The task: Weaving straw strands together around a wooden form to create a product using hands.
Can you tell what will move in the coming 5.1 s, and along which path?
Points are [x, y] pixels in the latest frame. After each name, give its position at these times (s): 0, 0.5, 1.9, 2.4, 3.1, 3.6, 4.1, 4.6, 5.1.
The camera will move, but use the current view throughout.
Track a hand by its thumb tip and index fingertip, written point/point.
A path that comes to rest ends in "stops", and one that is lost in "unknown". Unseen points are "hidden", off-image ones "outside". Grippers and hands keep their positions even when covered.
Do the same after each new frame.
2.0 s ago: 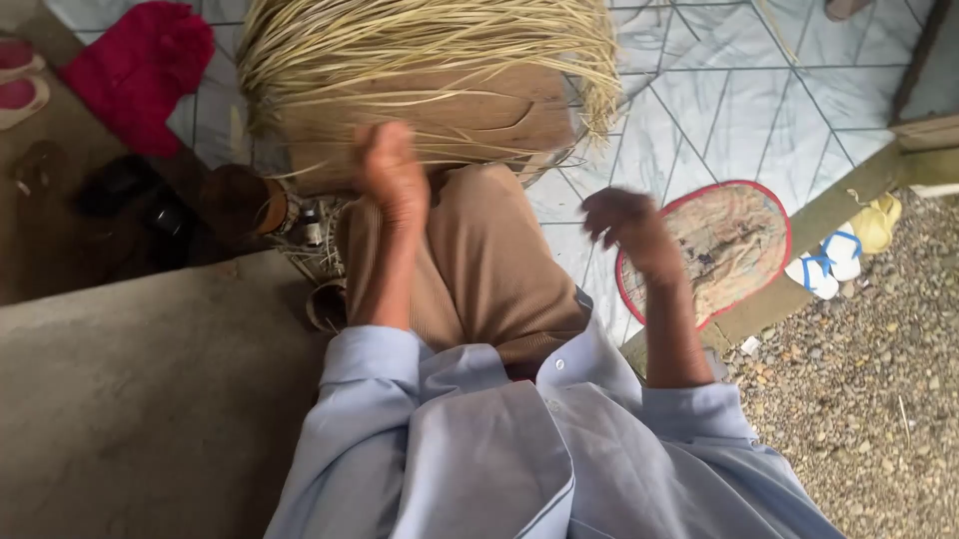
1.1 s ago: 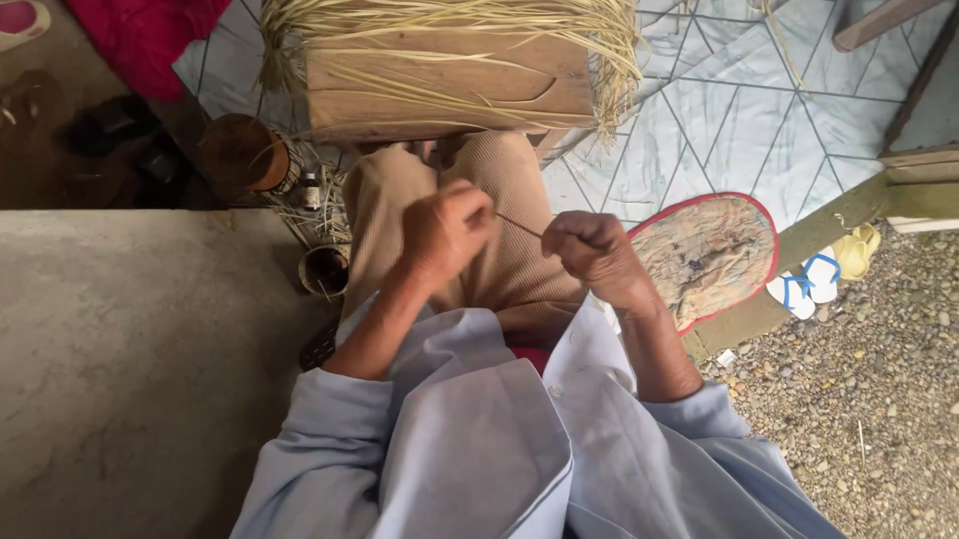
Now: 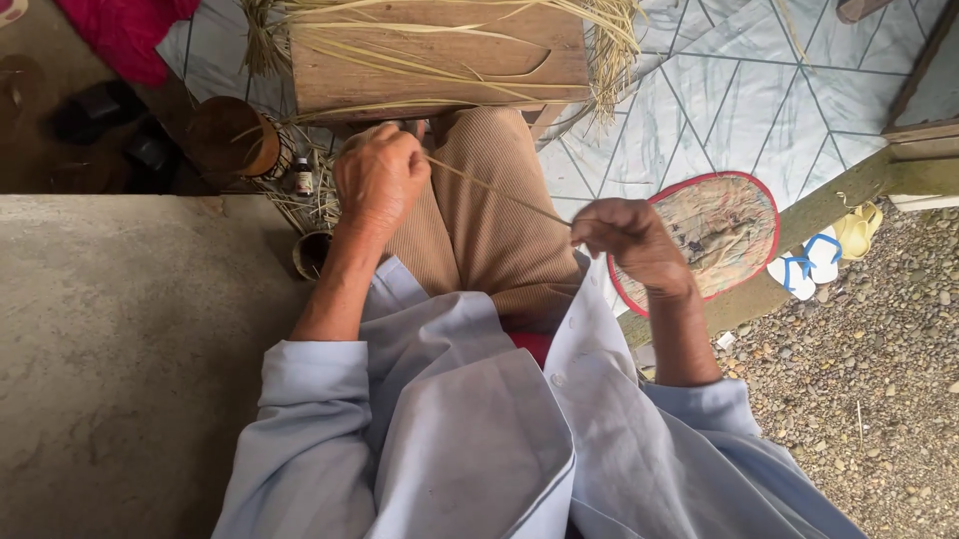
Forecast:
long pale straw strand: [487, 186] [469, 171] [507, 207] [476, 200] [473, 170] [347, 128] [435, 128] [418, 156] [509, 192]
left hand: [416, 159]/[409, 165] [407, 179]/[409, 178] [500, 205]/[509, 202] [423, 162]/[427, 162] [509, 192]/[502, 199] [255, 104]/[264, 101] [519, 184]/[510, 186] [417, 144]/[400, 144] [506, 178]/[498, 169]
right hand: [579, 229]/[569, 230] [656, 181]/[654, 167] [517, 216]/[512, 208] [524, 234]/[515, 245] [517, 208]/[506, 217] [546, 206]/[533, 212] [511, 198]/[506, 200] [539, 197]/[527, 194] [523, 192]/[516, 198]

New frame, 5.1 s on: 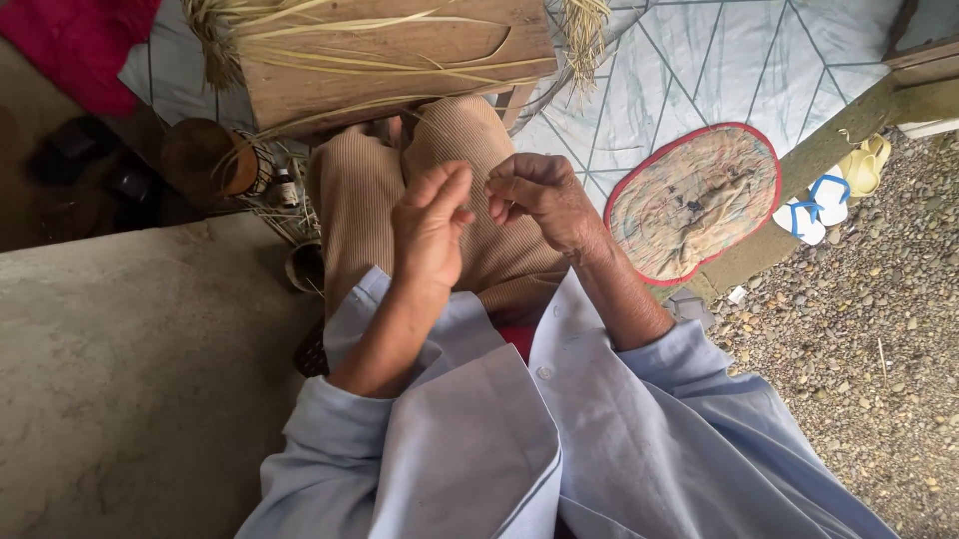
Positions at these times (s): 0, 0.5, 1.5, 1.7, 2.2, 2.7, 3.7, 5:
long pale straw strand: [477, 186] [441, 173] [402, 144] [396, 153] [475, 184] [422, 150] [428, 162] [323, 148]
left hand: [470, 172]/[462, 163] [439, 164]/[421, 166] [453, 157]/[435, 163] [385, 138]/[365, 140] [471, 168]/[465, 169] [467, 164]/[466, 169] [309, 171]/[332, 174] [286, 105]/[297, 104]
right hand: [491, 183]/[486, 190] [499, 186]/[492, 190] [502, 181]/[496, 185] [522, 175]/[513, 176] [489, 189]/[481, 193] [490, 194]/[486, 199] [508, 206]/[501, 204] [574, 278]/[582, 291]

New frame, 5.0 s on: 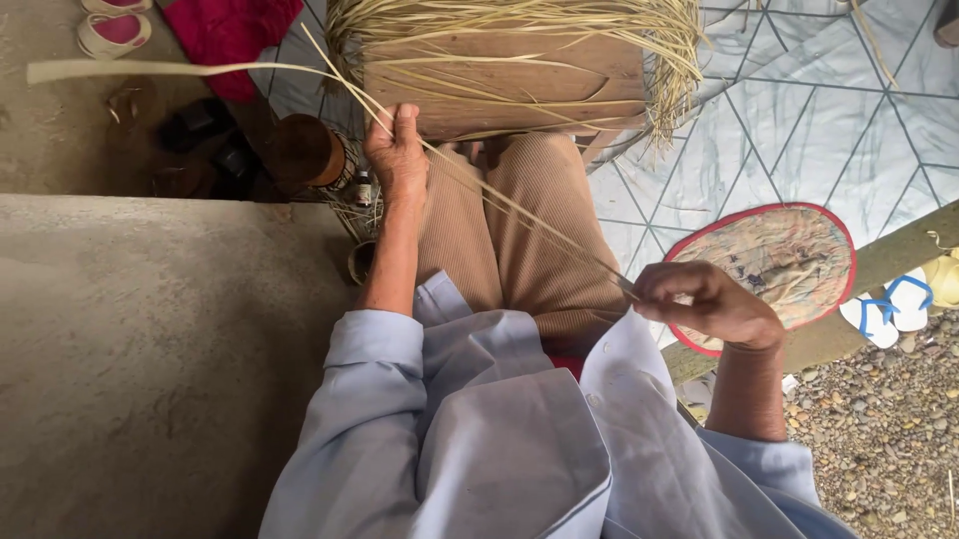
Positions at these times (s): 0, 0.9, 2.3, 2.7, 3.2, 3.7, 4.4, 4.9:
long pale straw strand: [427, 147] [387, 46] [494, 114] [487, 113] [535, 137] [542, 151] [529, 141] [483, 108]
thin straw strand: [502, 129] [502, 129] [502, 129] [575, 94] [535, 201] [554, 180] [522, 132] [469, 109]
left hand: [399, 106]/[408, 108] [370, 62]/[268, 24] [478, 169]/[477, 164] [472, 169]/[468, 167] [525, 183]/[521, 178] [526, 195]/[525, 197] [509, 187]/[503, 181] [458, 159]/[456, 155]
right hand: [638, 308]/[644, 323] [657, 214]/[661, 209] [659, 96]/[671, 120] [657, 107]/[661, 104] [542, 200]/[527, 189] [547, 190]/[542, 184] [540, 170]/[543, 163] [619, 65]/[621, 72]

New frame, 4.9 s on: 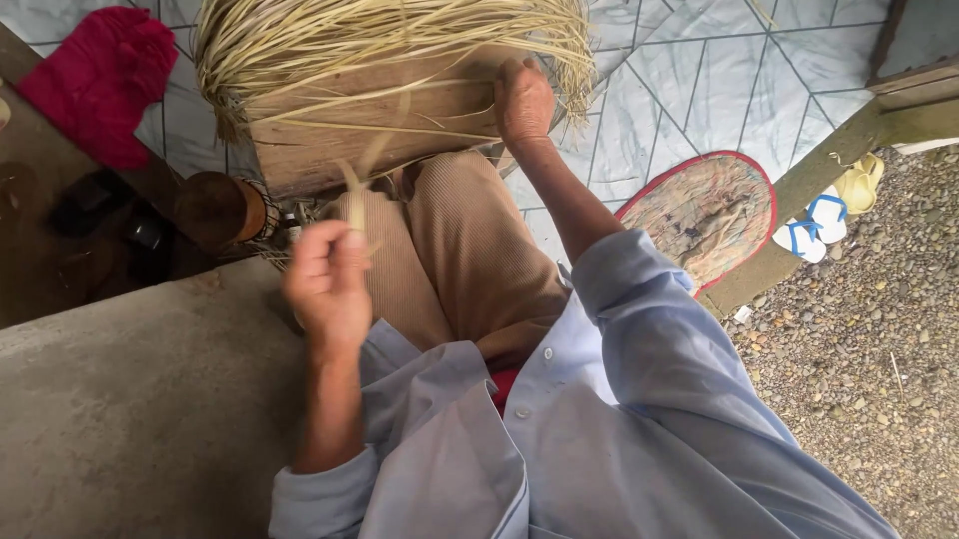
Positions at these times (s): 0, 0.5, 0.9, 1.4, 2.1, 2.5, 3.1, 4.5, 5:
long pale straw strand: [363, 177] [362, 189] [358, 215] [425, 238] [392, 285] [395, 284] [364, 238] [376, 311] [412, 327]
curved straw strand: [412, 123] [386, 134] [364, 145] [375, 205] [376, 280] [347, 285] [331, 273] hidden hidden
thin straw strand: hidden hidden [375, 155] [375, 155] [375, 155] [375, 155] [375, 155] [321, 296] [344, 314]
left hand: [350, 235]/[348, 229] [360, 237]/[359, 232] [346, 262]/[350, 262] [396, 299]/[395, 300] [387, 300]/[392, 295] [397, 301]/[401, 288] [360, 281]/[361, 272] [378, 337]/[375, 334] [398, 341]/[398, 336]
right hand: [505, 79]/[508, 85] [473, 120]/[478, 123] [445, 174]/[443, 143] [418, 216]/[409, 196] [397, 302]/[375, 247] [394, 318]/[364, 242] [528, 155]/[548, 138] [358, 304]/[361, 294] [421, 289]/[416, 285]

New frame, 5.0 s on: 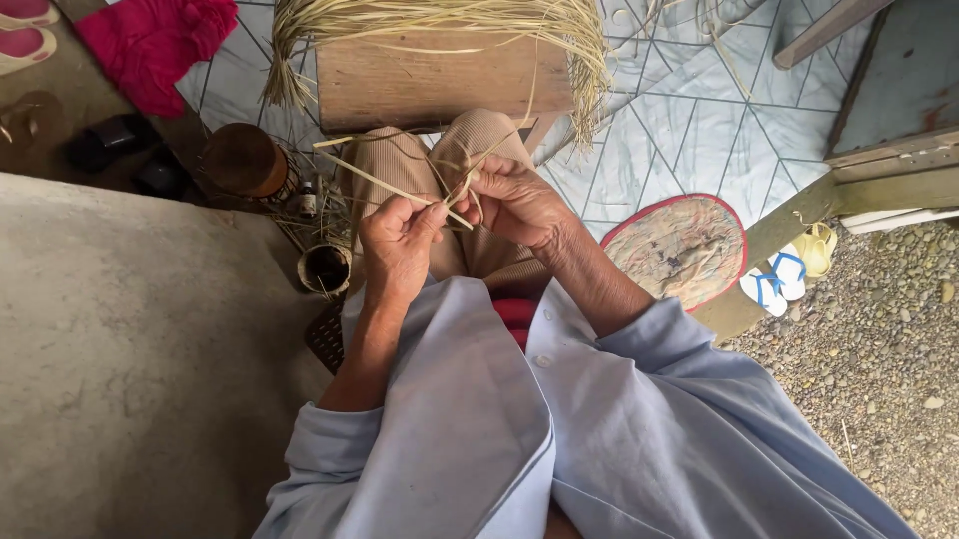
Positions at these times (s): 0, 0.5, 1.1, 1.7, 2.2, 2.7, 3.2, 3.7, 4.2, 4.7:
long pale straw strand: [453, 202] [436, 192] [433, 187] [468, 187] [465, 188] [462, 185] [464, 161] [458, 182] [460, 184] [470, 183]
left hand: [443, 204]/[441, 205] [436, 193]/[436, 205] [430, 192]/[429, 200] [464, 189]/[460, 190] [463, 188]/[460, 196] [467, 188]/[458, 201] [454, 182]/[446, 192] [458, 180]/[451, 183] [461, 180]/[454, 185] [469, 183]/[465, 191]
right hand: [465, 173]/[460, 171] [459, 207]/[457, 205] [444, 180]/[444, 183] [484, 186]/[467, 173] [471, 192]/[451, 167] [501, 179]/[482, 163] [403, 237]/[387, 223] [476, 195]/[469, 193] [478, 194]/[489, 171] [486, 147]/[482, 170]

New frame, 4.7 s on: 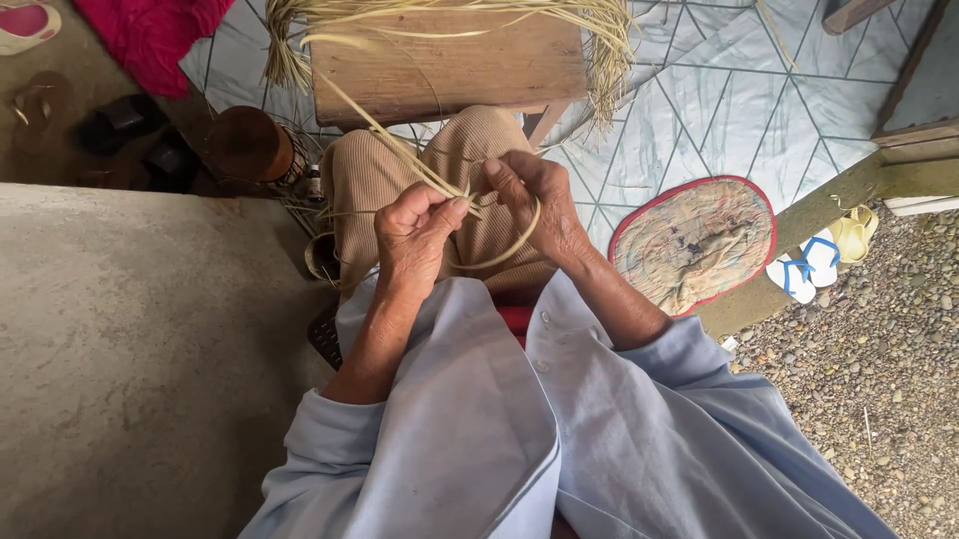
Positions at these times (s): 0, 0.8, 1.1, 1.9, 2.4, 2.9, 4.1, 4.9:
long pale straw strand: [466, 199] [469, 206] [460, 215] [478, 210] [482, 218] [484, 206] [456, 208] [473, 222]
left hand: [466, 198]/[461, 207] [473, 203]/[468, 196] [464, 190]/[456, 188] [479, 191]/[467, 187] [525, 239]/[490, 188] [495, 224]/[489, 205] [449, 218]/[438, 223] [459, 206]/[460, 213]
right hand: [482, 162]/[478, 184] [450, 190]/[446, 180] [447, 224]/[443, 220] [466, 146]/[472, 170] [523, 94]/[545, 169] [580, 71]/[583, 144] [594, 183]/[619, 172] [487, 207]/[490, 223]

